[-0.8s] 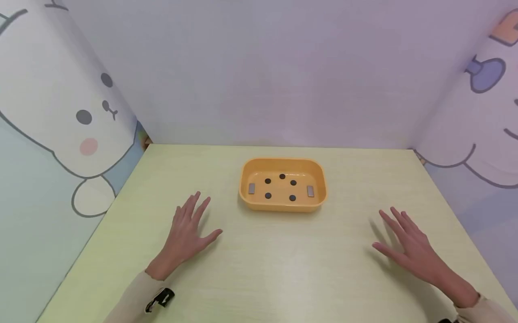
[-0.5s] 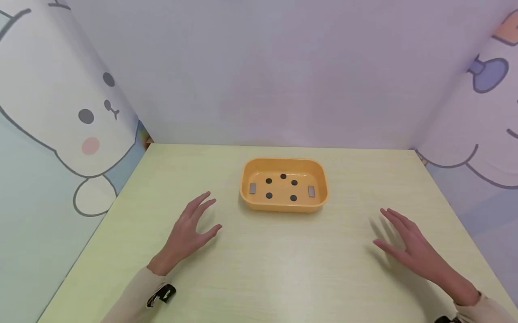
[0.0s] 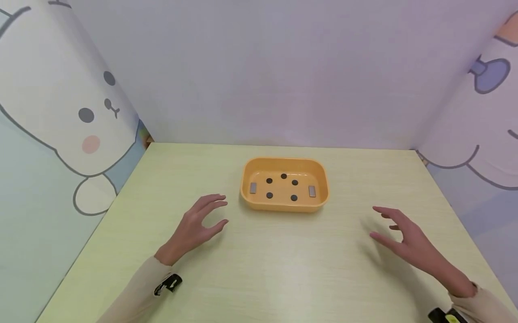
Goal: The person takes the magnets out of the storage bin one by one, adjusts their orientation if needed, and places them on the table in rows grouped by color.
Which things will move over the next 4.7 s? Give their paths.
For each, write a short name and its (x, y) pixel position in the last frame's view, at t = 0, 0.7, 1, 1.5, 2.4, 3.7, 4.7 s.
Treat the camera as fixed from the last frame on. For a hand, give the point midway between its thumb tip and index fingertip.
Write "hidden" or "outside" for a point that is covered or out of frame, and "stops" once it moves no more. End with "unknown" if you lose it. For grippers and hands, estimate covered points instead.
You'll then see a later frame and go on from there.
left hand: (225, 216) (234, 210) (237, 208) (243, 204) (250, 205) stops
right hand: (377, 224) (361, 211) (354, 206) (337, 198) (310, 192) (297, 194) (292, 201)

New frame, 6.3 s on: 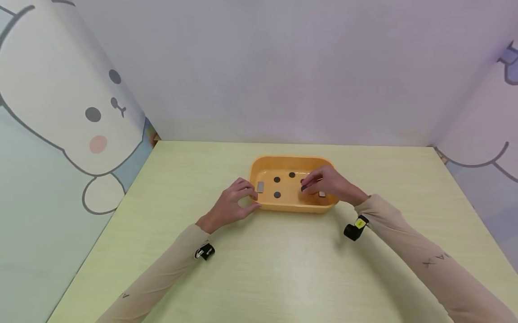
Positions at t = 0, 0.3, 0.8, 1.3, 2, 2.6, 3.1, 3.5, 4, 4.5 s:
round black magnet: (303, 188) (306, 185) (314, 180) (324, 177) (336, 176) (345, 178) (348, 182) stops
right hand: (305, 189) (308, 188) (317, 182) (327, 178) (340, 177) (351, 176) (353, 180) (351, 182) stops

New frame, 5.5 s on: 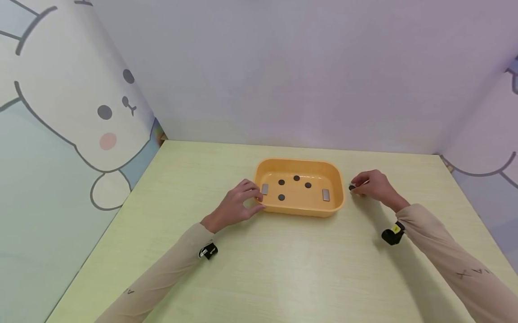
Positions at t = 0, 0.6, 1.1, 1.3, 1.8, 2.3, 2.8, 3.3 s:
right hand: (355, 189) (358, 183) (354, 175) (353, 174) (346, 171) (338, 170) (329, 170) (320, 169)

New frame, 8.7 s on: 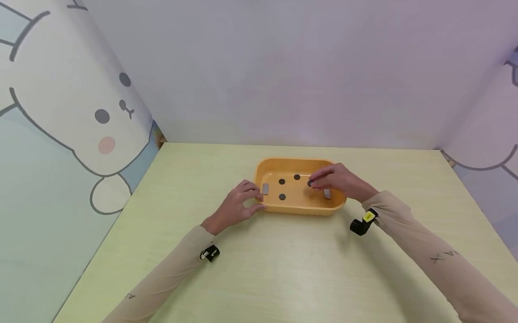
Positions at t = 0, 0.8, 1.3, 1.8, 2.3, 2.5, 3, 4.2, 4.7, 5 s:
round black magnet: (310, 183) (318, 182) (323, 181) (329, 180) (336, 179) (339, 179) (346, 179) (360, 179) (364, 180) (368, 181)
right hand: (313, 182) (321, 181) (328, 181) (334, 179) (340, 179) (343, 179) (351, 179) (366, 179) (371, 180) (374, 181)

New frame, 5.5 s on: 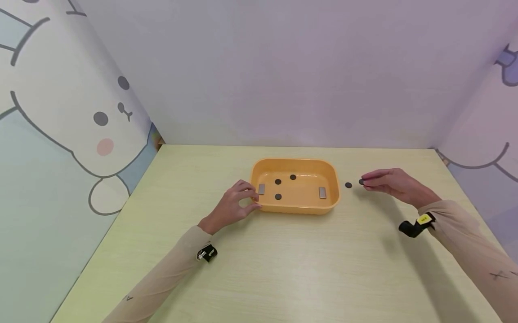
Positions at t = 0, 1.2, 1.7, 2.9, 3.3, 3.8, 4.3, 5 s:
right hand: (368, 181) (366, 184) (365, 184) (364, 188) (364, 187) (364, 181) (360, 175) (353, 172)

